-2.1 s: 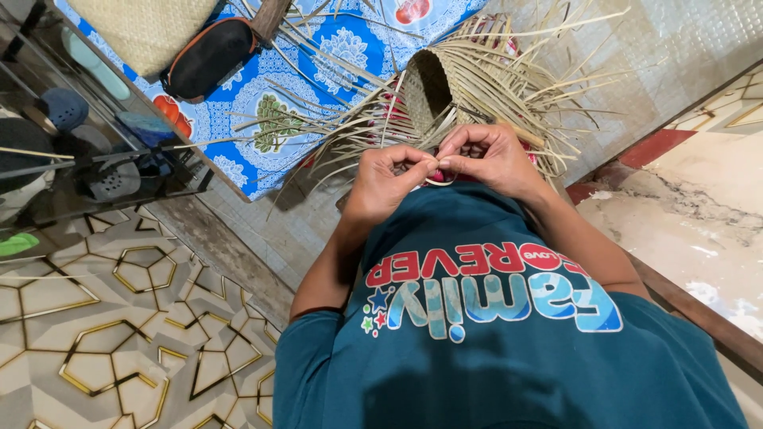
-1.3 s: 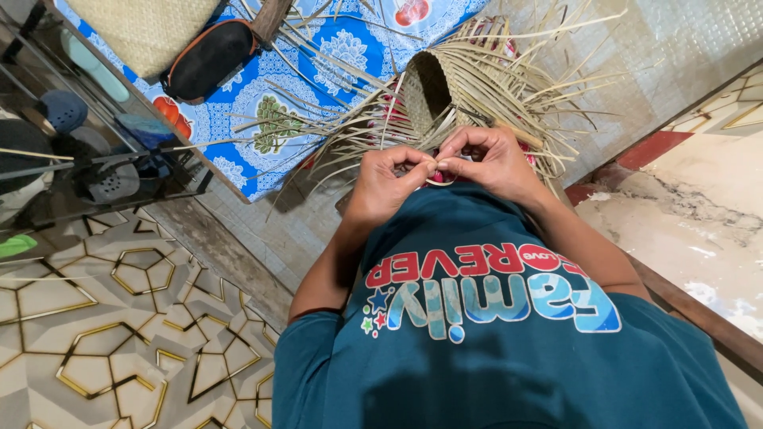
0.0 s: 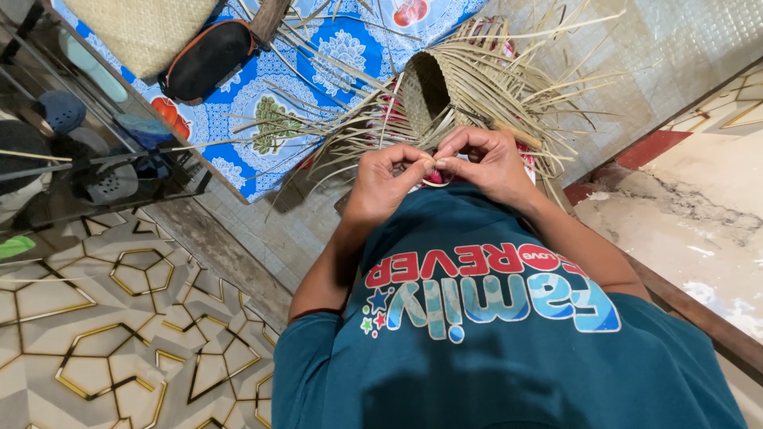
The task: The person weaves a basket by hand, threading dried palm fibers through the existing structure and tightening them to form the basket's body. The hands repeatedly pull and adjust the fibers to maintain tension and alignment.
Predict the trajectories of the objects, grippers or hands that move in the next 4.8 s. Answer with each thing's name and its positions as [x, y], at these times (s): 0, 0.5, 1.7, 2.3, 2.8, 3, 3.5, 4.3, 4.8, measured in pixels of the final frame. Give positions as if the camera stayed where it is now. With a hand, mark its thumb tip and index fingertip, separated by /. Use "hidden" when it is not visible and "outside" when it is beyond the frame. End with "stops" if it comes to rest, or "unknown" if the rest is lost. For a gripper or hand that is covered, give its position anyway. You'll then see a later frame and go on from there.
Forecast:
left hand: [428, 162]/[433, 156] [429, 161]/[432, 156] [427, 161]/[431, 154] [429, 162]/[433, 155] [428, 164]/[432, 157] [429, 164]/[433, 157] [431, 163]/[435, 156] [442, 178]/[452, 170] [413, 128]/[421, 112]
right hand: [434, 166]/[441, 160] [434, 166]/[439, 160] [432, 164]/[437, 160] [431, 166]/[438, 162] [431, 168]/[437, 163] [431, 168]/[437, 162] [435, 165]/[440, 160] [454, 182]/[456, 176] [482, 121]/[485, 115]

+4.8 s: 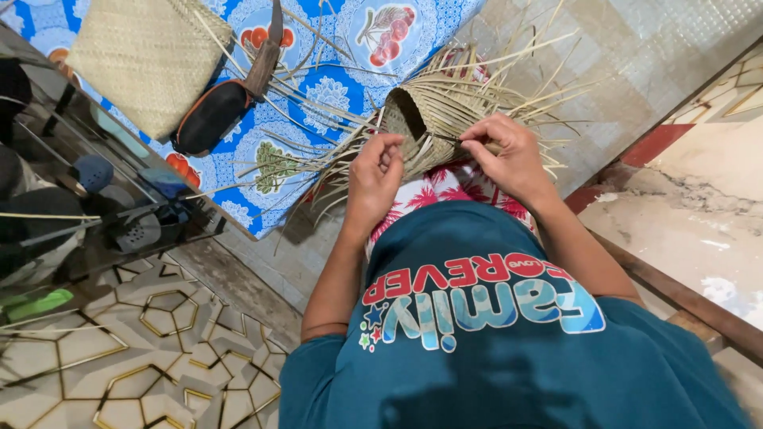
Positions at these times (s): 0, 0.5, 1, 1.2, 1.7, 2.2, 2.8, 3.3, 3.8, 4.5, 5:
partly woven palm basket: [434, 122] [421, 130] [421, 129] [427, 124] [427, 131] [425, 134] [445, 116] [442, 115] [442, 116] [447, 117] [450, 116]
curved knife with wooden handle: [271, 48] [271, 48] [275, 18] [274, 15] [352, 115] [405, 158] [413, 153] [407, 152] [408, 154] [263, 73] [261, 39]
left hand: [397, 158]/[402, 142] [415, 149]/[406, 144] [284, 31]/[269, 22] [279, 36]/[271, 30] [356, 130]/[370, 129] [403, 154]/[408, 192] [409, 155]/[408, 194] [406, 154]/[405, 194] [405, 158]/[405, 199] [274, 66]/[276, 87] [267, 31]/[257, 27]
right hand: [461, 144]/[462, 139] [416, 167]/[412, 152] [417, 146]/[409, 153] [420, 142]/[413, 155] [422, 140]/[419, 160] [413, 167]/[413, 184] [418, 172]/[413, 182] [414, 173]/[414, 185] [410, 173]/[414, 173] [420, 170]/[420, 170] [423, 180]/[422, 192]

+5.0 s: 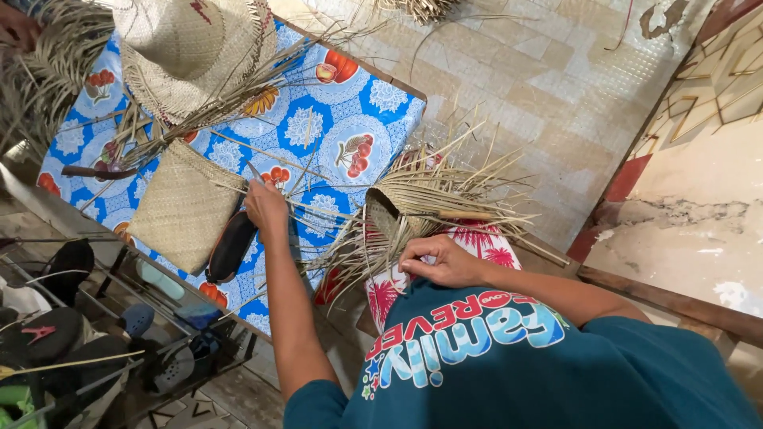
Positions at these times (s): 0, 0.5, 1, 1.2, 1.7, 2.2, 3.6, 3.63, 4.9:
curved knife with wooden handle: [263, 191] [268, 199] [268, 211] stops
left hand: [267, 184]/[260, 183] [269, 186]/[269, 191] [406, 269]/[406, 256] [404, 266]/[407, 261] [406, 260]/[411, 257] [409, 262]/[417, 267] [410, 258]/[415, 250] [409, 258]/[414, 250] [374, 246]/[378, 241]
right hand: [398, 264]/[401, 274] [403, 260]/[401, 261] [400, 258]/[398, 263] [405, 255]/[403, 259] [416, 227]/[413, 225] [424, 265]/[404, 259] [411, 254]/[410, 248] [411, 256]/[410, 250] [414, 272]/[418, 272]

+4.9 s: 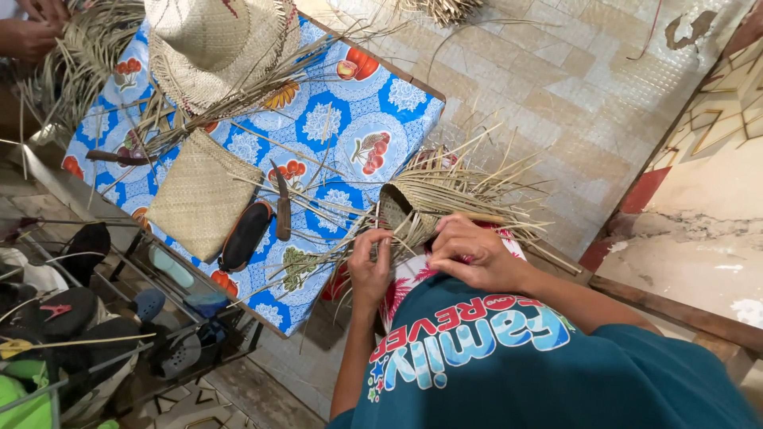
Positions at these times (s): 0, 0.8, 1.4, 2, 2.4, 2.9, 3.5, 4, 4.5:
left hand: [386, 240]/[390, 235] [419, 266]/[420, 259] [425, 263]/[428, 258] [420, 255]/[423, 249] [421, 258]/[424, 254] [407, 234]/[407, 230] [405, 225]/[407, 220] stops
right hand: [426, 264]/[429, 265] [418, 258]/[421, 257] [425, 238]/[423, 235] [422, 248]/[422, 247] [446, 205]/[445, 207] [444, 226]/[442, 219] [445, 226]/[441, 220] [436, 225]/[423, 219] [435, 225]/[421, 219]

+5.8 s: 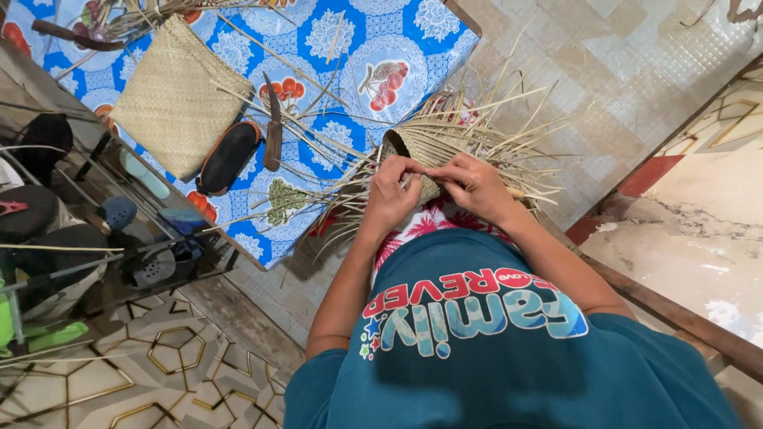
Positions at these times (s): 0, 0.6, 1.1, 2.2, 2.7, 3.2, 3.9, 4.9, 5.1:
left hand: [419, 177]/[424, 172] [418, 175]/[407, 164] [416, 175]/[416, 174] [427, 172]/[418, 171] [419, 176]/[411, 176] [421, 176]/[410, 181] [423, 166]/[417, 177] [435, 177]/[428, 176] [433, 179]/[425, 173]
right hand: [440, 179]/[431, 175] [437, 181]/[426, 171] [437, 181]/[423, 173] [459, 187]/[433, 173] [480, 172]/[468, 160] [489, 162]/[494, 150] [457, 163]/[457, 161] [551, 157]/[560, 147] [462, 172]/[461, 167]

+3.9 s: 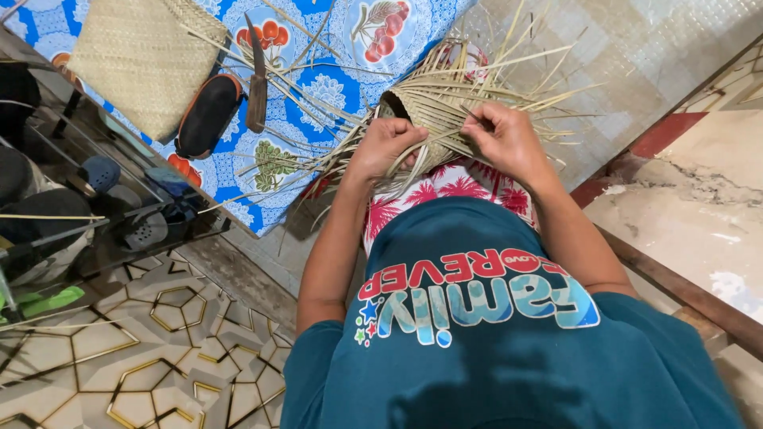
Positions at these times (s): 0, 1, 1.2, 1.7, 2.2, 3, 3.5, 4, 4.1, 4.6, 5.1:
left hand: [426, 132]/[420, 144] [440, 145]/[432, 144] [437, 148]/[428, 140] [424, 141]/[423, 139] [423, 133]/[424, 135] [437, 145]/[425, 153] [414, 137]/[421, 151] [427, 142]/[423, 148] stops
right hand: [465, 129]/[465, 126] [571, 122]/[581, 111] [471, 140]/[469, 134] [451, 149]/[453, 146] [452, 158]/[454, 154] [469, 135]/[486, 134] [548, 158]/[525, 126] [502, 174]/[489, 161] [472, 170]/[459, 155] stops

